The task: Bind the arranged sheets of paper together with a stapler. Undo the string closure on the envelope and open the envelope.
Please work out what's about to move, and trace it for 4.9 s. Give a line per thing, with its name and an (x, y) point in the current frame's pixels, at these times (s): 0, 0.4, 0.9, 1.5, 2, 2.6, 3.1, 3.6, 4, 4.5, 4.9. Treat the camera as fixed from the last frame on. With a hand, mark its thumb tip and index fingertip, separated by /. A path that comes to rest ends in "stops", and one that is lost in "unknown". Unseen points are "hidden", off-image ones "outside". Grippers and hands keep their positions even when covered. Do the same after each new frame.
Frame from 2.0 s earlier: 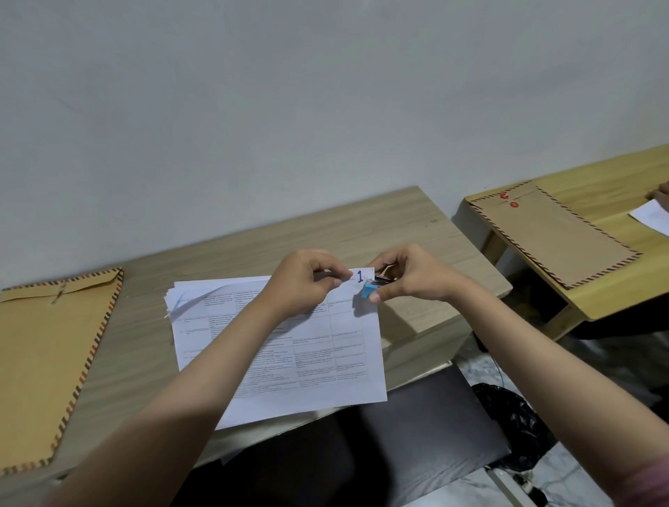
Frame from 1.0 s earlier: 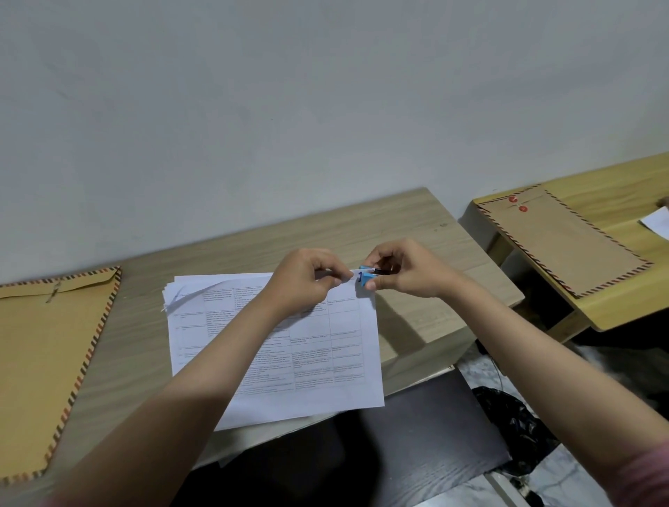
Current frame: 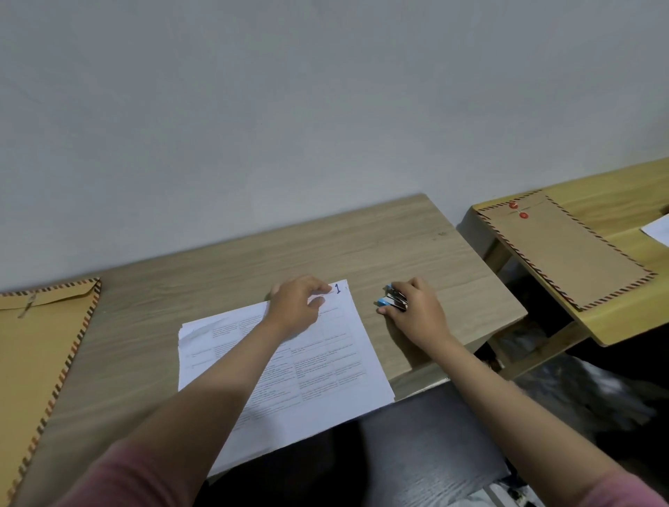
yellow string-tie envelope with striped border: (23, 382) (23, 382) (23, 382) outside outside (5, 489) (8, 481) stops
left hand: (320, 298)/(334, 292) (332, 309)/(330, 293) (305, 310)/(296, 290) outside outside outside (41, 433)/(40, 367) stops
right hand: (379, 308)/(390, 286) (381, 309)/(393, 291) (354, 299)/(361, 285) (29, 383)/(39, 356) (35, 371)/(55, 352) (81, 365)/(99, 340) (78, 351)/(71, 344) (81, 341)/(84, 342) (52, 374)/(79, 362) (81, 364)/(78, 363) (77, 360)/(85, 359)

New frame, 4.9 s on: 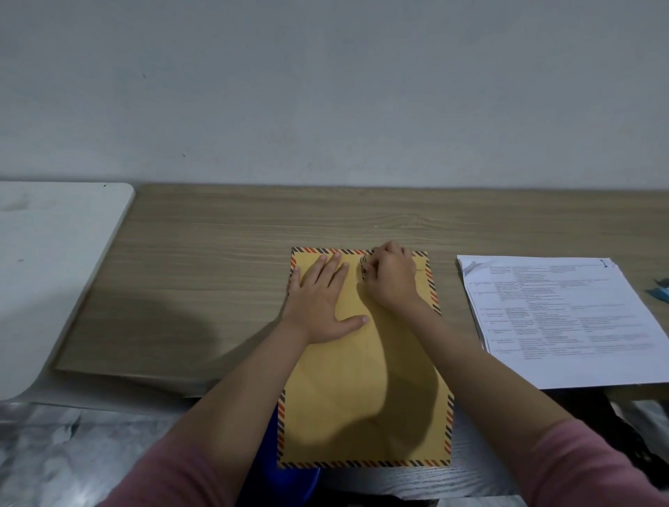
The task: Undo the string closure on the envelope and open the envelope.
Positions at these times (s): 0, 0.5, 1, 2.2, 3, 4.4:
left hand: (367, 315)/(345, 260) (366, 315)/(342, 260) (368, 310)/(341, 257) (369, 313)/(343, 257) (379, 332)/(364, 268) (378, 331)/(359, 263)
right hand: (370, 263)/(368, 264) (377, 240)/(379, 238) (390, 274)/(389, 280) (390, 294)/(388, 296) (379, 264)/(381, 269) (395, 273)/(394, 277)

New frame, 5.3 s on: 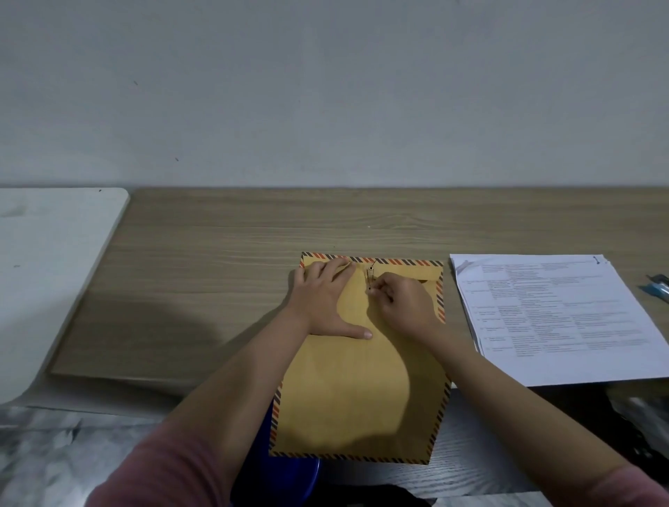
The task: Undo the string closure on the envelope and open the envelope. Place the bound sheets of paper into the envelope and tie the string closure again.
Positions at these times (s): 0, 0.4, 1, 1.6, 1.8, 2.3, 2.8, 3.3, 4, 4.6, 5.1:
yellow string-tie envelope with striped border: (363, 351) (364, 350) (362, 352) (319, 302) (318, 299) (319, 294) (326, 282) (335, 281) (348, 282) (339, 289) (346, 293)
left hand: (371, 333)/(354, 259) (371, 331)/(353, 259) (372, 335)/(356, 262) (354, 283)/(363, 258) (382, 298)/(363, 262) (376, 302)/(365, 262) (383, 295)/(384, 262) (428, 293)/(389, 266) (442, 297)/(418, 271) (443, 309)/(417, 271) (445, 310)/(419, 272)
right hand: (374, 288)/(373, 290) (373, 308)/(373, 308) (451, 298)/(452, 301) (404, 287)/(414, 277) (412, 282)/(419, 274) (435, 293)/(438, 267) (431, 307)/(433, 282) (441, 317)/(445, 285) (440, 318)/(445, 285) (596, 317)/(620, 294) (629, 318)/(633, 289)

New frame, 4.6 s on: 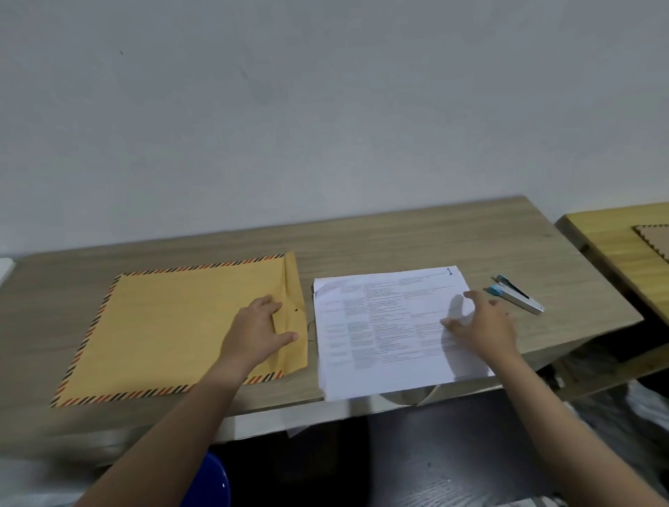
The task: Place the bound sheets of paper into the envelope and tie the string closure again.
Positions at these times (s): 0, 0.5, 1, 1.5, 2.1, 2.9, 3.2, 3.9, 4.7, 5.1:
stack of printed white sheets: (397, 328) (399, 326) (413, 285) (383, 296) (361, 296) (339, 304) (352, 304) (355, 301) hidden hidden
yellow string-tie envelope with striped border: (188, 328) (194, 332) (192, 331) (208, 323) (213, 318) (235, 315) (259, 309) (284, 300) (271, 299) (266, 322)
left hand: (298, 334)/(279, 300) (298, 334)/(279, 301) (304, 341)/(282, 301) (301, 353)/(287, 302) (278, 334)/(296, 313) (310, 348)/(319, 290) (335, 343)/(336, 287) (366, 323)/(348, 266) (323, 328)/(324, 285) (335, 324)/(324, 290)
right hand: (442, 322)/(464, 298) (457, 319)/(458, 292) (491, 280)/(480, 252) (454, 272)/(434, 256) (429, 268)/(412, 245) (416, 285)/(408, 259) (375, 298)/(372, 268) (354, 288)/(359, 278) (368, 296)/(370, 280) (347, 306)/(345, 295)

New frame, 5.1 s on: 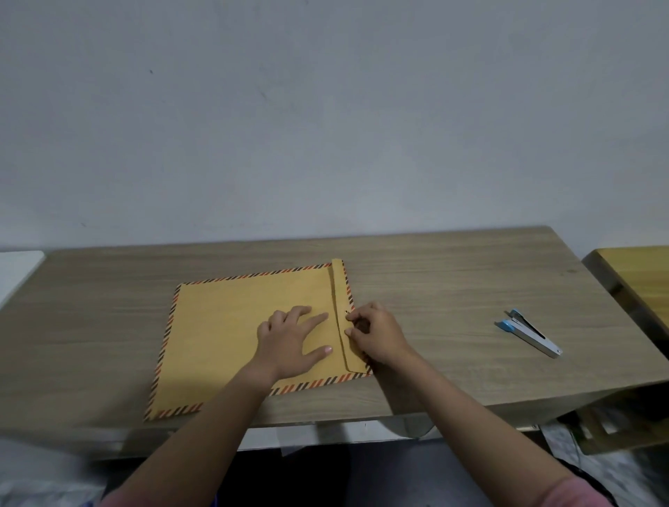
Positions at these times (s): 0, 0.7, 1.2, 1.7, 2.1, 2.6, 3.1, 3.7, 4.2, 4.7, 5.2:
yellow string-tie envelope with striped border: (259, 337) (338, 409) (341, 409) (342, 407) (342, 408) (336, 404) stops
left hand: (332, 346)/(325, 309) (338, 366)/(326, 316) (337, 364)/(320, 311) (339, 364)/(328, 305) (337, 370)/(329, 306) (337, 373)/(314, 319) (336, 370)/(324, 313) stops
right hand: (346, 327)/(346, 316) (357, 308)/(345, 301) (354, 313)/(351, 310) (355, 338)/(350, 331) (332, 339)/(328, 341) (318, 315)/(325, 309) (326, 305)/(334, 303) (335, 292)/(344, 291) (318, 302)/(330, 296) (334, 302)/(349, 297) (355, 324)/(353, 323)

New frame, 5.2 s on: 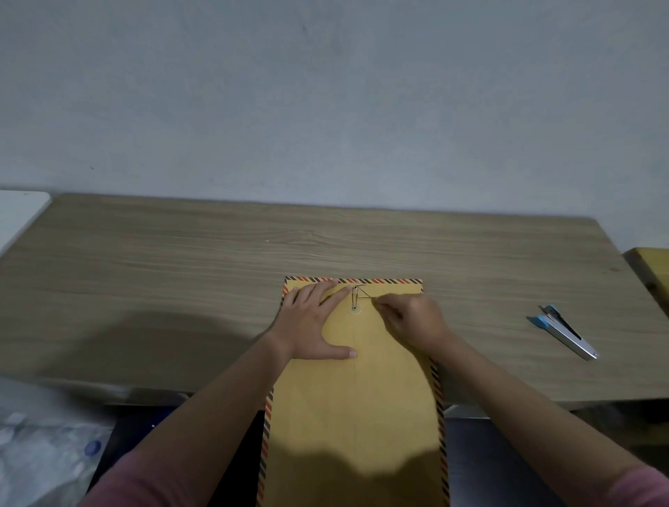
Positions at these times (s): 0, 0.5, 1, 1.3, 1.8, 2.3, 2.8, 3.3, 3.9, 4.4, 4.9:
right hand: (380, 303)/(377, 302) (348, 309)/(347, 310) (339, 288)/(347, 287) (340, 285)/(346, 284) (349, 281)/(355, 280) (340, 280)/(349, 279) (353, 277)/(362, 279) (363, 295)/(360, 297) (347, 284)/(348, 285) (339, 288)/(355, 286) (377, 298)/(376, 276)

